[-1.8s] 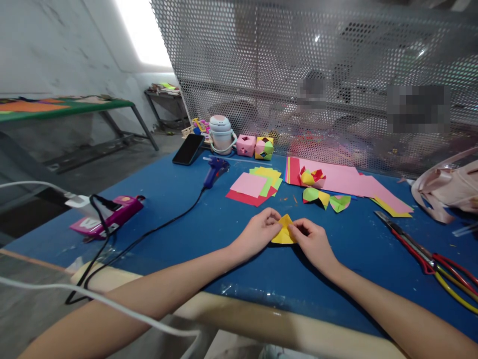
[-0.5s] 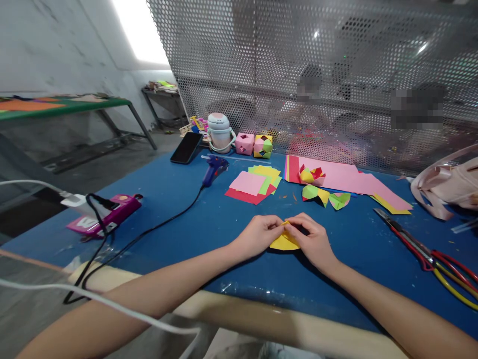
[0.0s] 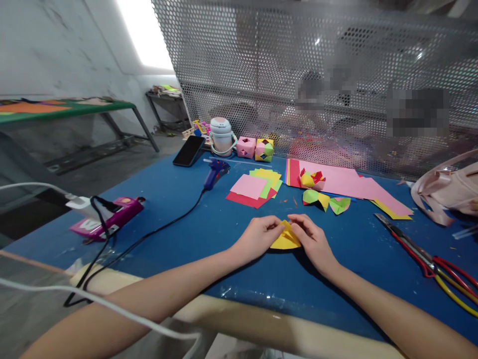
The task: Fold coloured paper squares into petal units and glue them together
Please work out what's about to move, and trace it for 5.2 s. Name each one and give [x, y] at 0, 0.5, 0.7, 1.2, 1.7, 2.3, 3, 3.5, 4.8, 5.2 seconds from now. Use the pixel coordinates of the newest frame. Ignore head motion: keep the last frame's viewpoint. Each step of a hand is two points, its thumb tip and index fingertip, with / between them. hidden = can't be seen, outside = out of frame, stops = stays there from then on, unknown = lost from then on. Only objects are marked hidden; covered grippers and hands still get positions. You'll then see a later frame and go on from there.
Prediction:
left hand: [285, 227]/[285, 235] [287, 232]/[288, 232] [283, 232]/[285, 230] [285, 236]/[286, 223] [285, 237]/[286, 230] [283, 229]/[289, 229] [279, 225]/[278, 228] [285, 234]/[284, 236] [281, 227]/[285, 232] [286, 226]/[285, 215]
right hand: [292, 227]/[287, 222] [289, 230]/[287, 227] [287, 232]/[286, 228] [293, 228]/[290, 231] [291, 229]/[288, 234] [291, 230]/[288, 234] [291, 228]/[287, 232] [291, 230]/[288, 235] [289, 229]/[287, 236] [296, 223]/[294, 231]

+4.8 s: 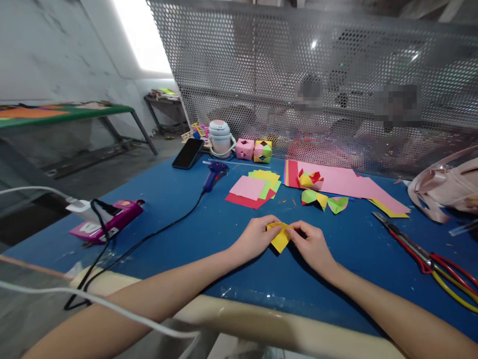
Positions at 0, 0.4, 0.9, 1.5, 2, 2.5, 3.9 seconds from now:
yellow folded paper petal: [279, 237] [286, 233] [299, 217] [303, 206] stops
red paper square: [244, 200] [244, 200] [244, 200] [244, 200] [244, 200] [241, 194] [272, 219]
left hand: [280, 227]/[284, 232] [285, 226]/[284, 215] [276, 227]/[282, 231] [278, 228]/[281, 229] [274, 224]/[268, 221] [247, 205]/[248, 204] [257, 205]/[261, 209]
right hand: [288, 229]/[287, 236] [295, 223]/[293, 231] [327, 203]/[323, 207] [296, 198]/[293, 192] [258, 190]/[258, 189] [256, 205]/[255, 207] [283, 210]/[285, 213]

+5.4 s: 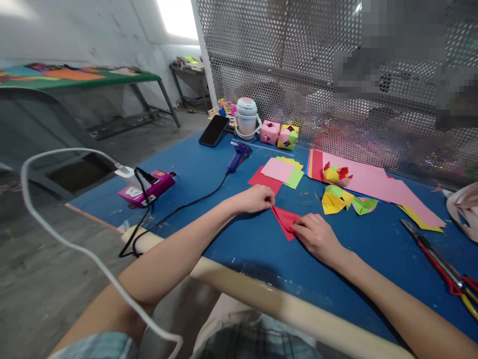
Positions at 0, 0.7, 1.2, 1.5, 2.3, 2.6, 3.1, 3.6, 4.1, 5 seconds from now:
left hand: [268, 205]/[272, 209] [268, 205]/[270, 209] [267, 205]/[270, 209] [267, 205]/[269, 209] [266, 204]/[272, 207] [280, 209]/[276, 211] [267, 205]/[272, 207] [291, 244]/[294, 244] [305, 282]/[294, 253] [312, 285]/[294, 256]
right hand: [295, 230]/[290, 228] [296, 235]/[291, 235] [296, 239]/[292, 238] [296, 241]/[291, 239] [300, 246]/[288, 239] [299, 245]/[288, 239] [301, 247]/[289, 241] [300, 249]/[293, 246] [306, 239]/[294, 237] [294, 221]/[279, 221]

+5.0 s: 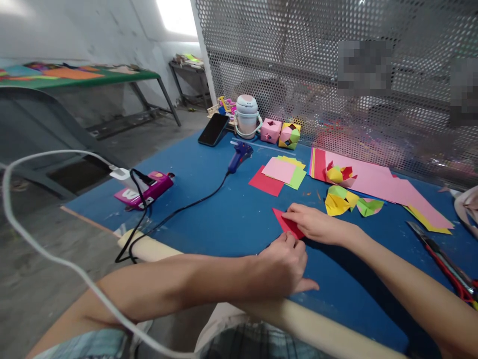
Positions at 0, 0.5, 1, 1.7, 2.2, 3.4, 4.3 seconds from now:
red paper square: [289, 225] [296, 225] [291, 222] [286, 223] [288, 222] [297, 230] [309, 208]
left hand: [316, 291]/[297, 260] [315, 288]/[295, 261] [319, 285]/[301, 255] [318, 285]/[300, 257] [317, 283]/[300, 256] [289, 218]/[293, 214] [303, 219]/[302, 206]
right hand: [297, 224]/[281, 224] [334, 232]/[319, 230] [317, 235]/[300, 225] [295, 226]/[277, 214] [303, 232]/[286, 220] [311, 229]/[311, 227] [314, 211]/[317, 222]

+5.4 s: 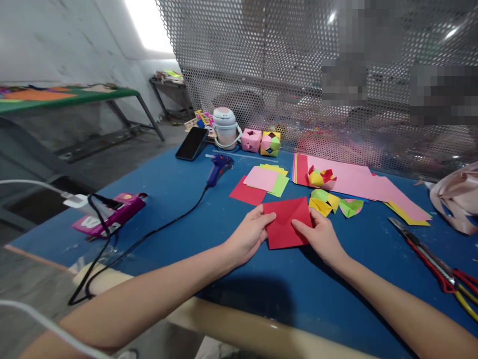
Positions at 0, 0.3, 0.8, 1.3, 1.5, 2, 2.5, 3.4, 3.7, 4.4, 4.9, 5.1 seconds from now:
red paper square: [287, 223] [288, 228] [288, 231] [282, 237] [284, 236] [287, 233] [282, 235] [281, 235] [281, 235] [283, 235] [287, 233] [289, 235]
left hand: [281, 214]/[284, 207] [274, 216]/[275, 217] [269, 220]/[269, 222] [267, 218]/[268, 221] [266, 219]/[269, 222] [265, 217]/[268, 221] [265, 218]/[267, 221] [264, 217]/[267, 220] [264, 217]/[267, 220] [264, 217]/[267, 219] [285, 250]/[291, 252] [284, 248]/[282, 252]
right hand: [294, 220]/[294, 213] [294, 224]/[291, 217] [294, 224]/[294, 224] [292, 240]/[288, 235] [297, 237]/[288, 235] [298, 223]/[298, 223] [294, 243]/[287, 240] [292, 253]/[286, 251] [291, 254]/[286, 252] [291, 259]/[286, 256] [291, 261]/[287, 258] [293, 263]/[289, 261]

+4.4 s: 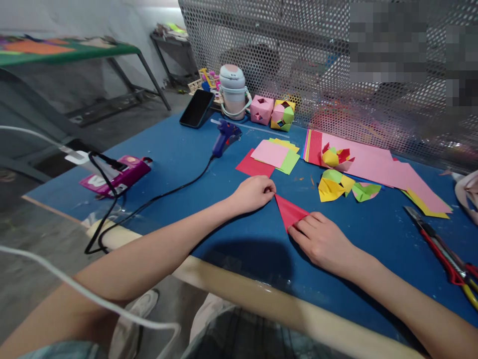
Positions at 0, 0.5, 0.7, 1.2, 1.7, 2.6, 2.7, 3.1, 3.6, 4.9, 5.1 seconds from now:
red paper square: [290, 212] [294, 211] [296, 213] [296, 215] [296, 212] [297, 215] [299, 216] [296, 213] [295, 217] [298, 217] [296, 196]
left hand: [271, 193]/[274, 196] [291, 228]/[296, 230] [289, 226]/[287, 229] [287, 222]/[281, 212] [290, 228]/[287, 231] [293, 231]/[289, 230] [292, 231]/[288, 230] [294, 232]/[295, 223] [293, 232]/[279, 210] [290, 204]/[288, 207] [285, 191]/[280, 200]
right hand: [296, 236]/[291, 233] [296, 238]/[291, 235] [298, 240]/[293, 238] [300, 242]/[291, 234] [299, 242]/[293, 236] [328, 232]/[317, 230] [338, 236]/[326, 235] [317, 227]/[301, 217] [332, 236]/[315, 221] [313, 193]/[307, 194] [312, 185]/[322, 166]

